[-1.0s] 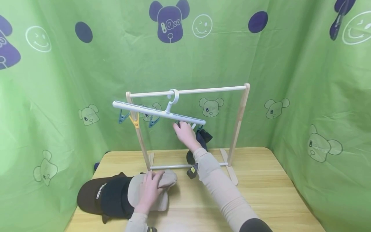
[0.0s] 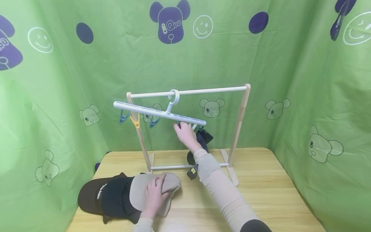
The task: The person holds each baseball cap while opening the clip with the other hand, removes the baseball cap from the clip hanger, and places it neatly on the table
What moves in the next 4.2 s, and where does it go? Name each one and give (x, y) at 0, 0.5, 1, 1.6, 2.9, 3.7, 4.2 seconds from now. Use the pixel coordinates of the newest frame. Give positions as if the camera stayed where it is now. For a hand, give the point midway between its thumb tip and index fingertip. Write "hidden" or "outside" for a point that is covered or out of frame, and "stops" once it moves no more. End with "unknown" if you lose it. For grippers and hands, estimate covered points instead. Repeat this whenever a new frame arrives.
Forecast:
left hand: (177, 181) (178, 181) (179, 183) (179, 184) (178, 181) (178, 177) (180, 174)

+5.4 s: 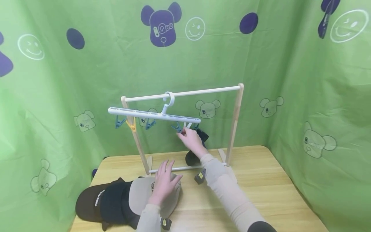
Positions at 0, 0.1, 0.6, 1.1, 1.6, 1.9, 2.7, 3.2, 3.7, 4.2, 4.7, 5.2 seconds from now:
light blue clip hanger: (161, 117) (161, 116) (161, 116) (161, 116) (161, 117) (161, 117) (156, 119) (151, 120) (150, 121) (150, 121) stops
left hand: (187, 165) (188, 165) (192, 160) (196, 154) (198, 152) (199, 151) (199, 148) (197, 144) (198, 143) (198, 143) (194, 144) (195, 142)
right hand: (189, 134) (191, 134) (202, 131) (204, 129) (203, 127) (205, 126) (203, 126) (201, 129) (200, 130) (201, 130) (202, 130) (204, 128)

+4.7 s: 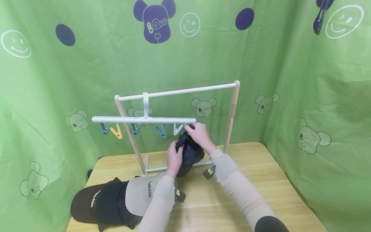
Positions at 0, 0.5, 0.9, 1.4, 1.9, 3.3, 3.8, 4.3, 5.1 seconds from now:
dark gray baseball cap: (190, 153) (190, 152) (188, 153) (183, 155) (181, 156) (180, 159) (180, 158) (180, 159) (177, 160)
light blue clip hanger: (146, 120) (148, 120) (151, 120) (151, 120) (151, 119) (152, 119) (152, 119) (153, 119) (162, 117)
left hand: (191, 142) (191, 140) (191, 138) (188, 140) (186, 141) (185, 143) (185, 143) (184, 144) (182, 145)
right hand: (198, 129) (200, 126) (202, 125) (200, 128) (199, 129) (199, 130) (199, 130) (201, 128) (209, 128)

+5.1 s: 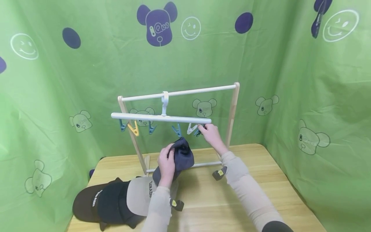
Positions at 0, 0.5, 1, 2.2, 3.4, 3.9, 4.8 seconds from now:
dark gray baseball cap: (178, 160) (178, 162) (178, 164) (180, 173) (179, 183) (182, 186) (185, 189)
light blue clip hanger: (163, 118) (170, 118) (177, 116) (194, 113) (200, 112) (202, 112) (203, 111)
left hand: (183, 145) (183, 147) (184, 148) (192, 157) (199, 172) (203, 177) (207, 180)
right hand: (210, 129) (215, 129) (221, 129) (236, 129) (241, 130) (243, 130) (245, 130)

